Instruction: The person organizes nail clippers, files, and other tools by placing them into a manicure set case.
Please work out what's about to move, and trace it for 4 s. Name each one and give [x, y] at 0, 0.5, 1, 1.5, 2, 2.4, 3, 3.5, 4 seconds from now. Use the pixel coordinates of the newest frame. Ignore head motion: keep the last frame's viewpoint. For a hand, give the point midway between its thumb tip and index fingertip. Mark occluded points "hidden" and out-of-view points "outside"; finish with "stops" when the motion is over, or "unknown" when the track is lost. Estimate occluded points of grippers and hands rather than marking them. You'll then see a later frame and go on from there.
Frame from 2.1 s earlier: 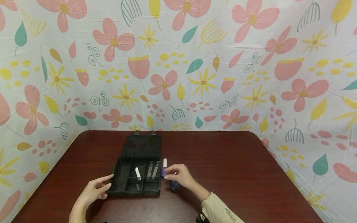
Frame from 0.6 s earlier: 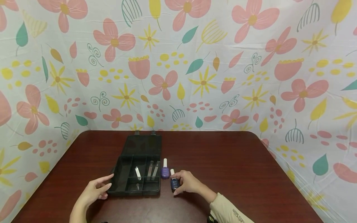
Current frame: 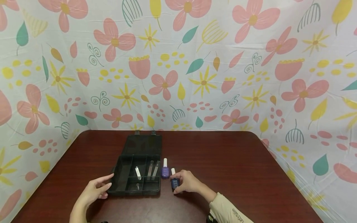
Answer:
dark blue nail polish bottle with white cap: [175, 180] [176, 179] [175, 178] [174, 172] [172, 168] [170, 166] [165, 165] [157, 165] [150, 166]
right hand: [178, 186] [179, 184] [179, 181] [178, 174] [175, 170] [173, 168] [168, 167] [161, 168] [154, 169]

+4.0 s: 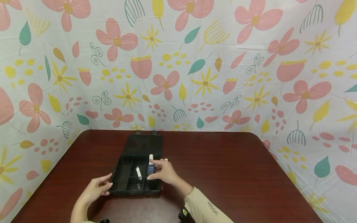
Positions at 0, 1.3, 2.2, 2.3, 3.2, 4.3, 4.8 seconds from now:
dark blue nail polish bottle with white cap: [151, 166] [130, 164] [123, 166] [123, 166] [123, 169] stops
right hand: [155, 169] [134, 167] [128, 169] [127, 169] [126, 172] [145, 160] [155, 160]

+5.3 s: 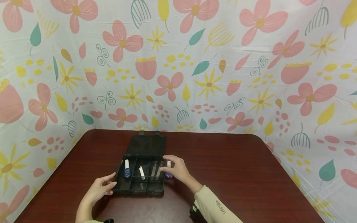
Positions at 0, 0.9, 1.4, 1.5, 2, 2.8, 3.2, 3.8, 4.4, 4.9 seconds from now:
purple nail polish bottle with white cap: [168, 172] [169, 169] [168, 169] [168, 169] [168, 169] [168, 164] [170, 159] [165, 155] [151, 159] [140, 163]
right hand: [167, 162] [175, 170] [174, 172] [174, 172] [174, 172] [173, 167] [175, 162] [169, 158] [155, 161] [144, 167]

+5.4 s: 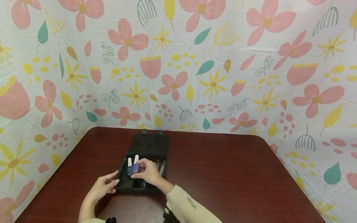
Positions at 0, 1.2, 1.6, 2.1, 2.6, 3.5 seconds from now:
purple nail polish bottle with white cap: [136, 166] [131, 172] [131, 172] [131, 175] [130, 178] [131, 179]
right hand: [139, 170] [135, 176] [135, 178] [135, 181] [136, 180] [144, 170]

